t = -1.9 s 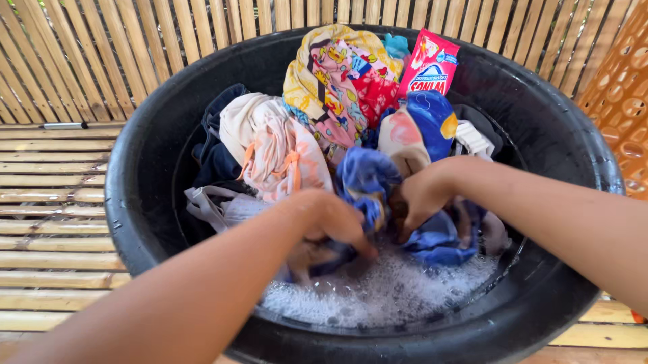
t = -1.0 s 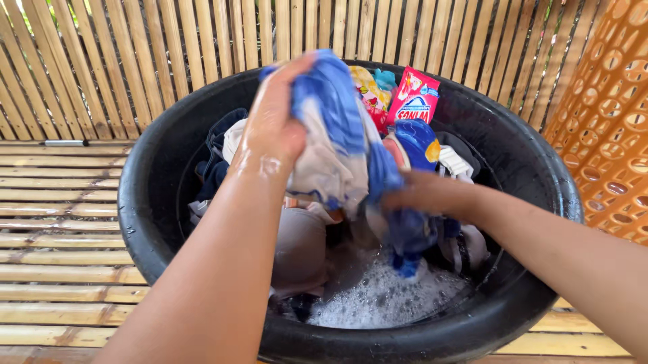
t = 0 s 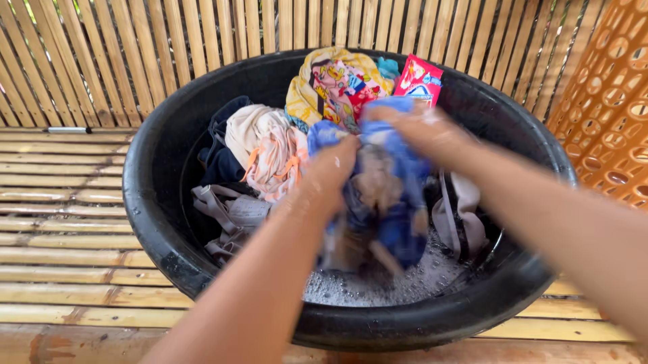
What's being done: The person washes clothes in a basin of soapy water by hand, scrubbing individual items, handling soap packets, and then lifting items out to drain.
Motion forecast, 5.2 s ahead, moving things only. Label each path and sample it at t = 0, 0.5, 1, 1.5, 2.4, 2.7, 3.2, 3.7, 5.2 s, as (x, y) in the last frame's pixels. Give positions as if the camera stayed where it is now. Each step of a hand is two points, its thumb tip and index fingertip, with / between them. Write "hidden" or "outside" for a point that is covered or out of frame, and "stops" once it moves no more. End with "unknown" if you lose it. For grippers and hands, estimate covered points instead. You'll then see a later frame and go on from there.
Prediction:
blue and white patterned garment: (373, 192) (363, 247) (364, 253) (332, 156) (369, 194) (372, 235) (347, 268) (375, 144) (382, 187)
left hand: (361, 130)/(353, 152) (365, 237)/(358, 199) (365, 227)/(367, 212) (265, 92)/(285, 81) (371, 136)/(351, 142) (336, 270)/(352, 212) (345, 266)/(349, 249) (313, 109)/(351, 126) (343, 183)/(338, 186)
right hand: (381, 120)/(377, 119) (399, 251)/(384, 224) (386, 230)/(376, 206) (368, 121)/(358, 114) (401, 131)/(402, 129) (411, 224)/(393, 191) (387, 259)/(380, 246) (392, 42)/(385, 41) (414, 187)/(402, 169)

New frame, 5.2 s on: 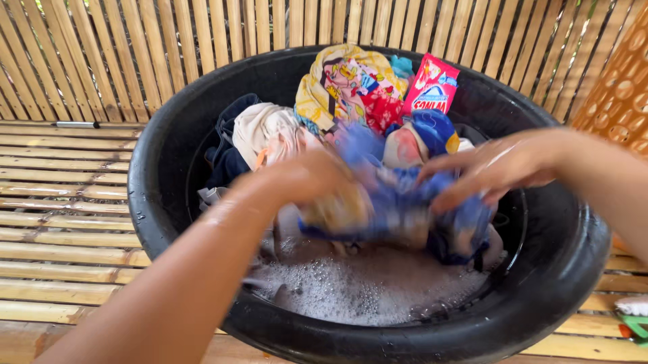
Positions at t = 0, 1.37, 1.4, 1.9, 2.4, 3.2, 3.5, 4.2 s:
blue and white patterned garment: (395, 197) (420, 154) (425, 150) (393, 114) (424, 146) (374, 186) (366, 172) (374, 159)
left hand: (354, 193)/(348, 194) (388, 177)/(320, 94) (398, 195)/(330, 108) (425, 88)/(361, 75) (386, 172)/(368, 163) (363, 121)/(367, 122) (359, 89)/(377, 99) (378, 113)/(360, 107)
right hand: (431, 199)/(416, 177) (481, 61)/(459, 60) (485, 46)/(461, 44) (446, 118)/(412, 117) (503, 88)/(433, 91) (371, 163)/(339, 191) (363, 172)/(331, 200) (387, 126)/(355, 142)

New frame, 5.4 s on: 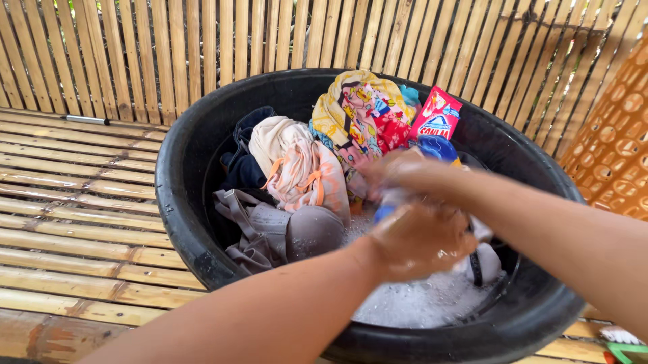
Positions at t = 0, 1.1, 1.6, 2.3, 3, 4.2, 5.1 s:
gray bra: (283, 233) (283, 233) (288, 221) (415, 173) (425, 205) (432, 209) (386, 148)
white soap bar: (469, 173) (469, 173) (462, 176) hidden hidden (413, 144) (466, 192)
left hand: (449, 243)/(460, 220) (424, 154)/(424, 160) (324, 268)/(334, 210) (422, 117)/(407, 103) (370, 133)/(417, 143) (386, 152)/(413, 180) (356, 66)/(367, 66)
right hand: (368, 170)/(376, 187) (498, 109)/(492, 107) (446, 185)/(459, 166) (420, 181)/(410, 180) (390, 142)/(385, 136) (386, 167)/(391, 153) (443, 155)/(415, 162)

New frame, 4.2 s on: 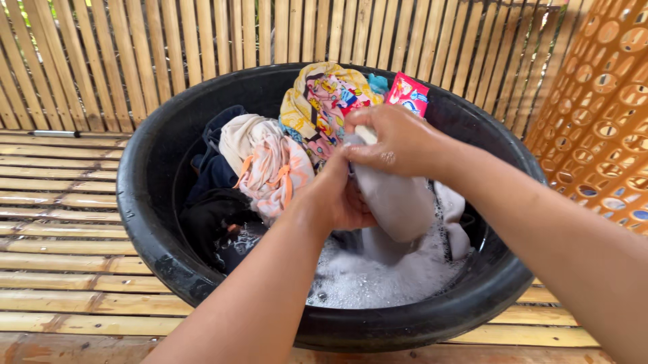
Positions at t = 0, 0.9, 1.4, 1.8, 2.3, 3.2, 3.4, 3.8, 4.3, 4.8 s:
gray bra: (390, 197) (344, 141) (298, 135) (267, 153) (296, 155) (274, 174) (273, 172) (296, 169) (294, 171) (288, 168)
white soap bar: (366, 134) (420, 177) (372, 161) (386, 130) (408, 80) (410, 148) (410, 159) (411, 177) (421, 167) (432, 157)
left hand: (353, 145)/(382, 170) (314, 61)/(326, 60) (256, 65)/(271, 62) (222, 91)/(229, 89) (320, 125)/(366, 195) (314, 156)/(328, 146) (329, 156)/(346, 148) (340, 171)/(343, 164) (341, 172)/(348, 177) (312, 162)/(332, 161)
right hand: (348, 159)/(354, 145) (401, 143)/(378, 152) (350, 179)/(355, 165) (358, 190)/(359, 185) (376, 79)/(383, 71) (316, 169)/(317, 169) (324, 145)/(320, 146) (402, 156)/(400, 160) (407, 128)/(426, 122) (365, 192)/(351, 165)

